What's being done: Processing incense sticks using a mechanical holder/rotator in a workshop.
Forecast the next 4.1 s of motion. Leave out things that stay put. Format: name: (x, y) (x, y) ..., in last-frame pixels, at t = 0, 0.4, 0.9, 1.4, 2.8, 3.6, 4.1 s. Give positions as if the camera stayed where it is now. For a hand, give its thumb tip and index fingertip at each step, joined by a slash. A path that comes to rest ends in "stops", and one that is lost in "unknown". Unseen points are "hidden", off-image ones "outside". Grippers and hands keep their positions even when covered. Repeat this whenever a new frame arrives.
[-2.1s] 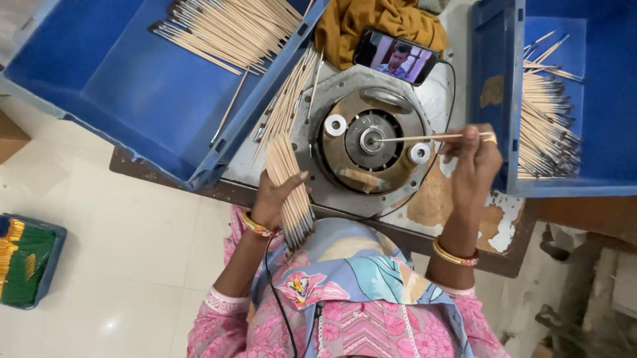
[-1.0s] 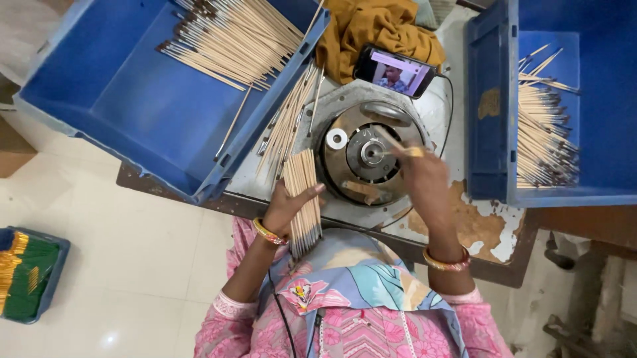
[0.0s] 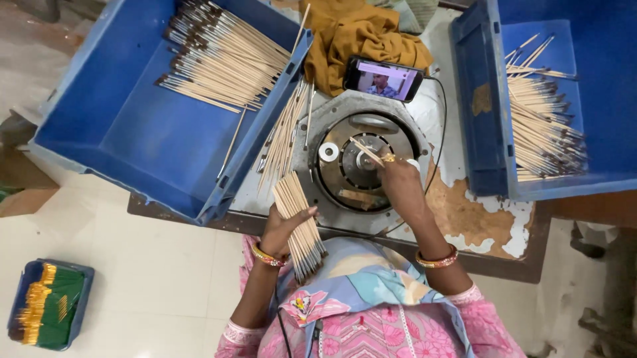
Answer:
small bunch of wooden sticks: (372, 155) (332, 204) (367, 156) (407, 171) (369, 165) (366, 156) (365, 155)
left hand: (309, 212)/(304, 201) (325, 222)/(321, 204) (311, 217)/(306, 206) (324, 212)/(319, 197) (317, 224)/(314, 210) (312, 221)/(308, 209) (308, 208)/(307, 202)
right hand: (380, 170)/(381, 152) (348, 209)/(341, 201) (380, 165)/(377, 153) (397, 179)/(393, 173) (376, 171)/(368, 159) (372, 171)/(367, 161) (388, 168)/(385, 157)

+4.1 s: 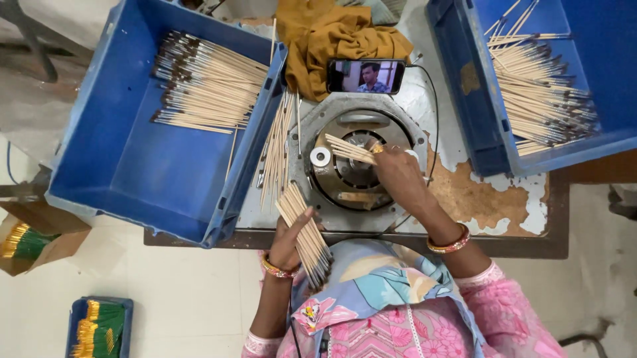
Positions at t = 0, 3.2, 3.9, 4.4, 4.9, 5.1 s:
large bundle of dark-tipped wooden sticks: (304, 234) (304, 234) (318, 240) (313, 225) (314, 234) (326, 232)
small bunch of wooden sticks: (354, 151) (331, 182) (367, 161) (402, 150) (370, 160) (352, 208)
left hand: (308, 212)/(306, 207) (310, 271)/(308, 248) (325, 230)/(323, 216) (327, 212)/(325, 205) (327, 229)/(323, 215) (345, 232)/(345, 215)
right hand: (379, 160)/(374, 150) (348, 200)/(346, 181) (384, 168)/(377, 153) (405, 160)/(396, 150) (374, 172)/(358, 162) (367, 217)/(366, 207)

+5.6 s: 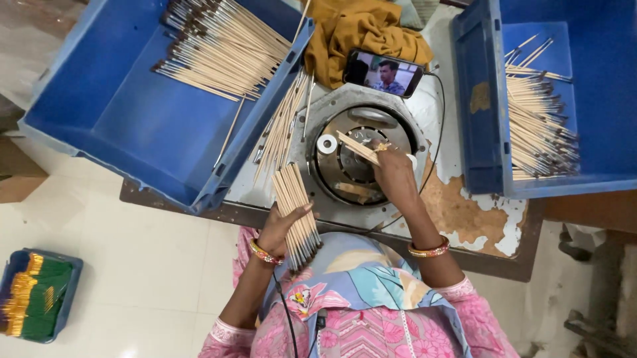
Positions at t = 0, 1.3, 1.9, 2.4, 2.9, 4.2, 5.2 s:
large bundle of dark-tipped wooden sticks: (297, 216) (302, 204) (305, 212) (299, 219) (313, 209) (298, 217) (300, 217)
small bunch of wooden sticks: (362, 150) (415, 143) (359, 165) (365, 144) (342, 189) (364, 144) (369, 147)
left hand: (306, 208)/(304, 198) (319, 200)/(315, 191) (320, 211)/(316, 195) (307, 203)/(304, 190) (331, 213)/(330, 194) (305, 205)/(305, 197) (313, 211)/(311, 197)
right hand: (375, 159)/(372, 141) (387, 170)/(384, 161) (367, 169)/(363, 165) (383, 154)/(382, 138) (350, 202)/(353, 193) (375, 155)/(375, 137) (378, 164)/(377, 152)

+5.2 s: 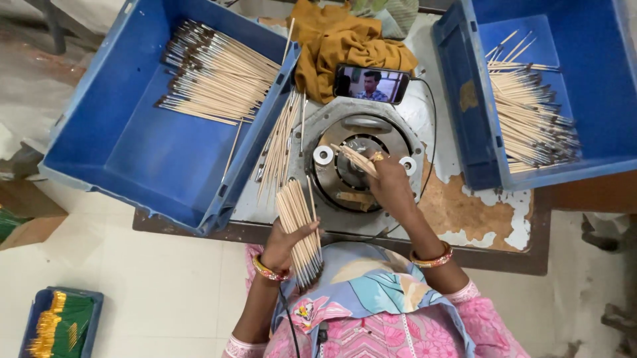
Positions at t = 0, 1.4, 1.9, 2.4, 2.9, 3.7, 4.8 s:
large bundle of dark-tipped wooden sticks: (300, 234) (303, 232) (309, 225) (294, 239) (304, 228) (308, 232) (307, 234)
small bunch of wooden sticks: (359, 161) (362, 160) (329, 210) (355, 158) (392, 172) (356, 189) (363, 162)
left hand: (312, 227)/(309, 214) (316, 220)/(314, 210) (329, 227)/(323, 206) (298, 224)/(303, 219) (318, 218)/(315, 210) (324, 225)/(320, 202) (314, 219)/(313, 208)
right hand: (369, 176)/(368, 165) (378, 168)/(378, 153) (344, 215)/(343, 196) (371, 169)/(370, 151) (377, 181)/(381, 170) (354, 212)/(349, 202) (377, 168)/(376, 152)

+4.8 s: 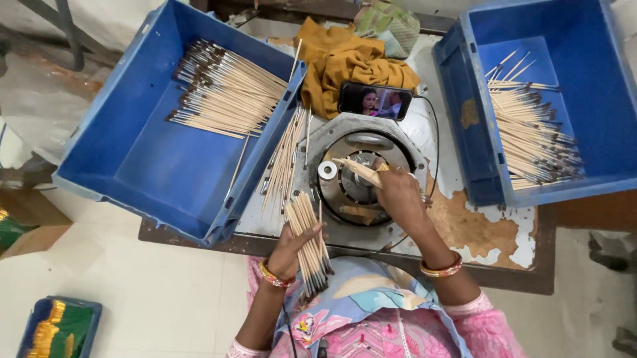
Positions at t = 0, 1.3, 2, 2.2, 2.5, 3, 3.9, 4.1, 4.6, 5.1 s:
large bundle of dark-tipped wooden sticks: (309, 244) (310, 234) (301, 207) (259, 155) (198, 112) (212, 104) (204, 128) (210, 121) (217, 150) (165, 153)
small bunch of wooden sticks: (363, 172) (363, 194) (528, 131) hidden hidden hidden hidden hidden hidden hidden
left hand: (316, 229)/(315, 218) (331, 236)/(328, 229) (322, 204)/(317, 185) (280, 152)/(267, 130) (206, 115)/(197, 90) (233, 105)/(235, 99) (228, 129)/(223, 111) (229, 126)/(216, 103) (229, 152)/(221, 139) (173, 134)/(165, 124)
right hand: (377, 178)/(376, 163) (347, 207)/(341, 203) (519, 164)/(528, 143) (517, 158)/(521, 138) (520, 157)/(527, 142) (511, 154)/(515, 160) (529, 146)/(535, 150) (529, 142)/(533, 145) (526, 138)/(532, 142) (515, 132)/(521, 129)

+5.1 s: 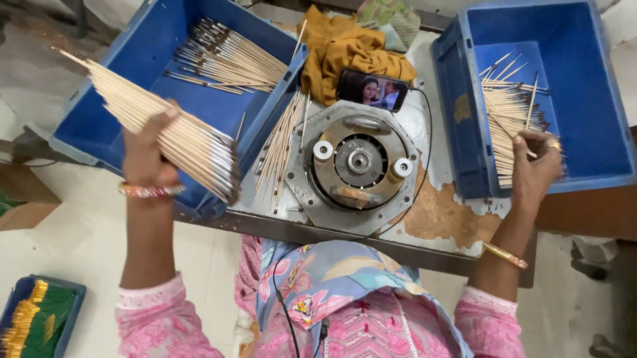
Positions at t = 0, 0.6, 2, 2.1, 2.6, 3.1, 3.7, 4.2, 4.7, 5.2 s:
large bundle of dark-tipped wooden sticks: (167, 131) (310, 222) (297, 225) (301, 224) (297, 233) (314, 210) (299, 221) (301, 228) (308, 213) (295, 231)
few thin wooden sticks: hidden hidden (377, 153) (391, 156) (364, 153) (337, 191) (367, 150) (369, 152) (322, 198) (359, 156)
left hand: (177, 113)/(169, 102) (320, 212)/(322, 197) (307, 210)/(301, 194) (315, 210)/(308, 188) (301, 205)/(301, 196) (328, 213)/(324, 184) (310, 210)/(306, 195) (306, 198)/(305, 191) (323, 216)/(320, 193) (305, 213)/(299, 199)
right hand: (509, 139)/(514, 137) (297, 188)/(295, 181) (369, 158)/(366, 158) (364, 169)/(359, 167) (370, 162)/(372, 159) (353, 200)/(356, 196) (359, 161)/(353, 160) (379, 162)/(379, 153) (341, 203)/(341, 192) (372, 166)/(373, 157)

